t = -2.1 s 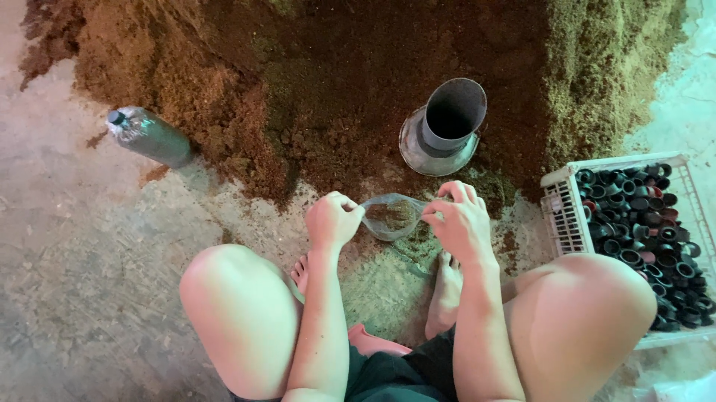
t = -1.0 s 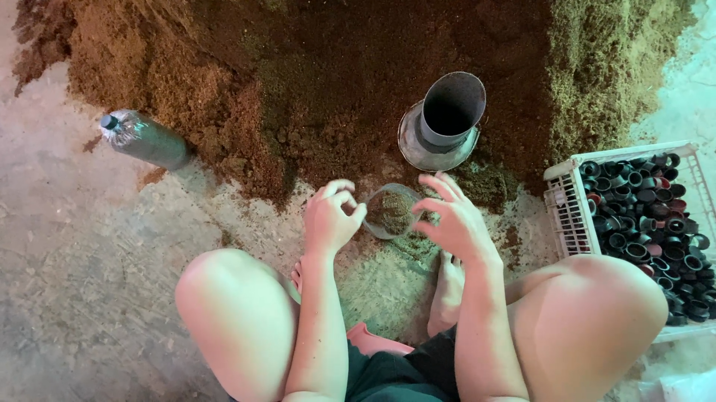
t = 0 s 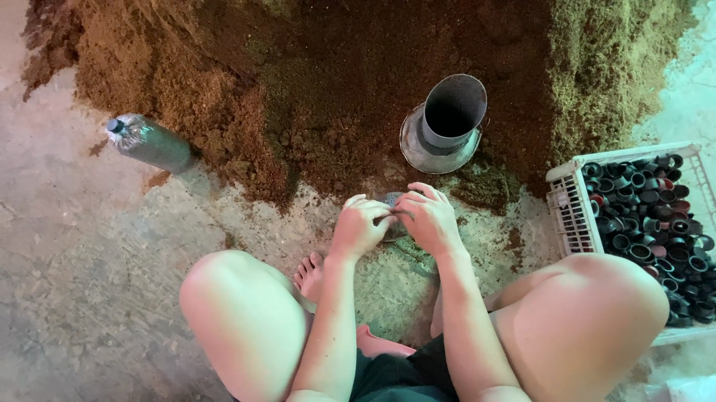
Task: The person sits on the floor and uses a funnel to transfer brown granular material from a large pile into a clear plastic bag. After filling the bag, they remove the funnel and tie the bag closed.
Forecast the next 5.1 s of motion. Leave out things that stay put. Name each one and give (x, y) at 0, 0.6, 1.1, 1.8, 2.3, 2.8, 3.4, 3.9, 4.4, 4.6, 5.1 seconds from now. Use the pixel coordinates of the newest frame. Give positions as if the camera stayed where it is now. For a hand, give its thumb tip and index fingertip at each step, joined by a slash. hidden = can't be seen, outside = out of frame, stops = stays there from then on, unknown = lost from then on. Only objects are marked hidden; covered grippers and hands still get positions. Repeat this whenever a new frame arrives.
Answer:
clear plastic bag of brown granular material: (394, 216) (390, 218) (389, 220) (386, 220) (388, 222) (385, 222) (384, 218) (382, 223) stops
left hand: (393, 217)/(393, 217) (400, 218)/(395, 211) (389, 216)/(385, 215) (389, 217)/(385, 206) (390, 214)/(389, 215) (387, 212)/(384, 216) (385, 207)/(383, 212) (381, 213)/(376, 216) (388, 209)/(384, 213) (386, 214)/(380, 214) (376, 203)/(371, 187)
right hand: (401, 214)/(400, 211) (394, 215)/(397, 203) (388, 218)/(389, 210) (384, 223)/(386, 205) (389, 211)/(389, 211) (386, 208)/(387, 211) (385, 205)/(384, 211) (380, 212)/(382, 218) (383, 204)/(384, 213) (384, 208)/(383, 214) (398, 197)/(404, 178)

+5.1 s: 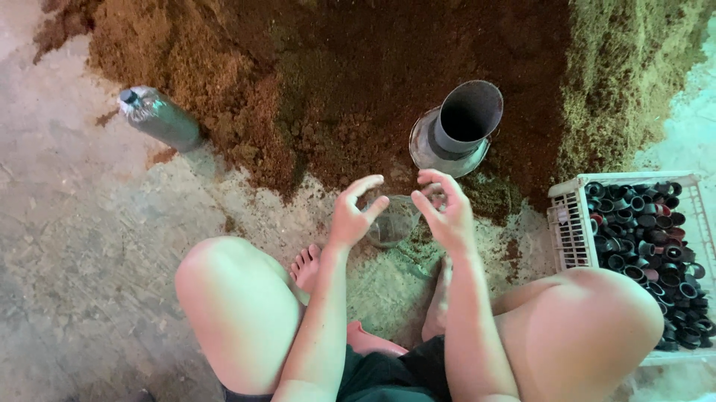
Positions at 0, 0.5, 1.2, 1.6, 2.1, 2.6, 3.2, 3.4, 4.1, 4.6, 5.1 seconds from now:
left hand: (389, 196)/(384, 181) (377, 190)/(379, 192) (376, 203)/(385, 198) (397, 222)/(398, 215) (396, 211)/(395, 211) (398, 237)/(379, 177) (397, 214)/(395, 208) (395, 214)/(393, 209) (393, 213)/(390, 207) (394, 210)/(390, 212) (393, 204)/(389, 209)
right hand: (412, 192)/(419, 174) (402, 225)/(400, 229) (407, 247)/(406, 215) (416, 217)/(426, 221) (404, 225)/(406, 190) (399, 212)/(401, 212) (394, 216)/(399, 185) (391, 224)/(395, 199) (413, 217)/(425, 182) (388, 220)/(388, 210) (393, 208)/(394, 207)

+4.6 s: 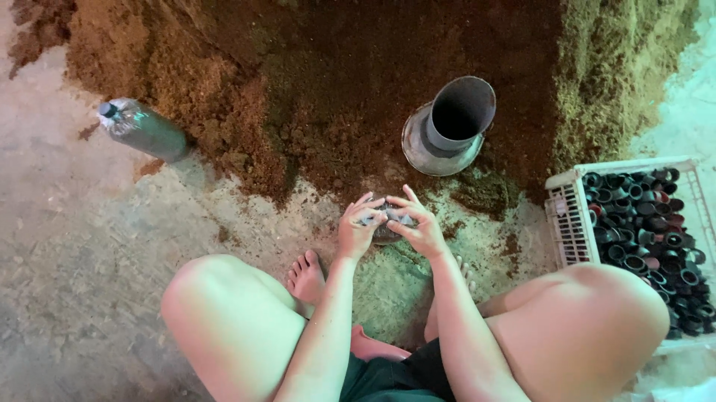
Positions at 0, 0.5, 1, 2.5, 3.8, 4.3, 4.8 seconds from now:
clear plastic bag of brown granular material: (386, 221) (388, 219) (386, 222) (390, 223) (401, 218) (390, 219) (397, 218)
left hand: (389, 212)/(386, 215) (388, 206)/(385, 211) (386, 211)/(378, 216) (387, 209)/(387, 197) (395, 239)/(394, 225) (399, 243)/(378, 181) (400, 223)/(395, 207)
right hand: (384, 223)/(384, 213) (389, 211)/(390, 210) (387, 215)/(389, 217) (391, 245)/(395, 216) (400, 253)/(394, 225) (397, 217)/(401, 220) (406, 228)/(418, 216)

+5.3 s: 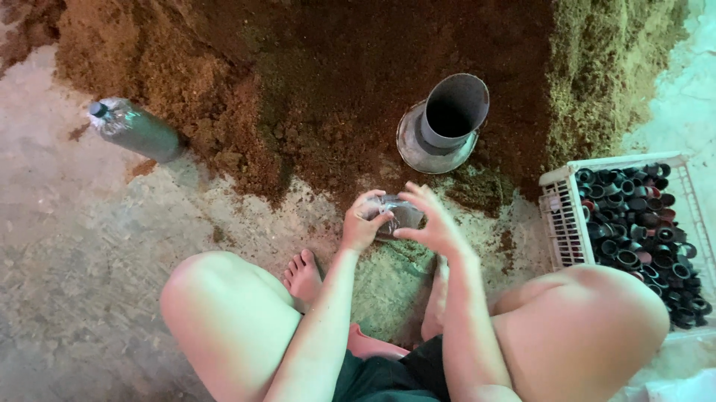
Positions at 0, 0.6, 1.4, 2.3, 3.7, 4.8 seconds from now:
left hand: (396, 214)/(389, 207) (394, 212)/(388, 210) (389, 212)/(384, 211) (390, 212)/(384, 213) (391, 210)/(385, 212) (374, 211)/(366, 210)
right hand: (394, 233)/(398, 193) (391, 208)/(389, 206) (391, 208)/(392, 208) (394, 223)/(398, 201) (392, 222)/(401, 185) (391, 210)/(394, 211)

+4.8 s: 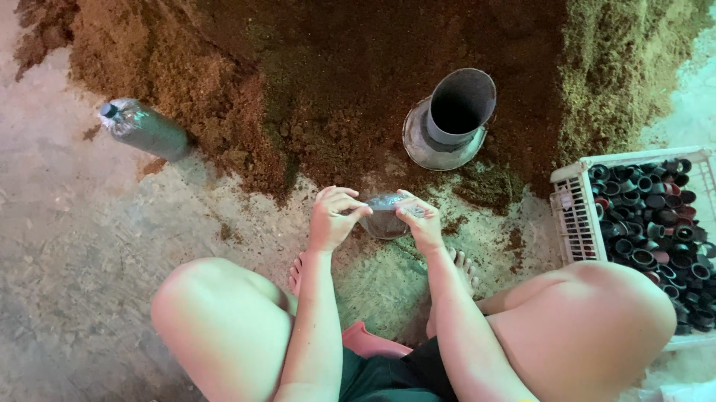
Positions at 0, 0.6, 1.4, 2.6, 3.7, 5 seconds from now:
left hand: (373, 209)/(365, 209) (389, 239)/(376, 186) (392, 213)/(387, 216) (400, 224)/(392, 209) (391, 213)/(386, 207) (397, 217)/(389, 207)
right hand: (391, 209)/(394, 210) (397, 211)/(400, 208) (408, 197)/(405, 202) (398, 203)/(402, 204) (393, 212)/(396, 217) (392, 213)/(397, 208)

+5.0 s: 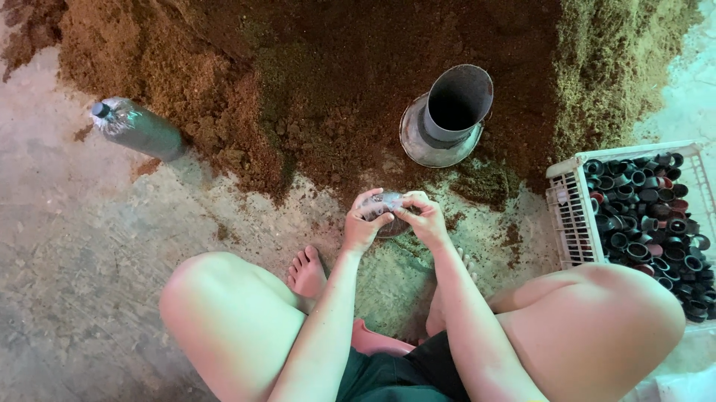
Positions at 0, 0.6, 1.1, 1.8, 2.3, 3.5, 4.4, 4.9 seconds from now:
left hand: (396, 215)/(388, 204) (393, 208)/(389, 209) (392, 208)/(391, 205) (360, 181)/(362, 184) (390, 223)/(379, 211) (391, 224)/(379, 209) (382, 207)/(389, 201) (385, 232)/(375, 207)
right hand: (391, 211)/(397, 206) (393, 207)/(391, 201) (395, 208)/(392, 178) (394, 206)/(390, 203) stops

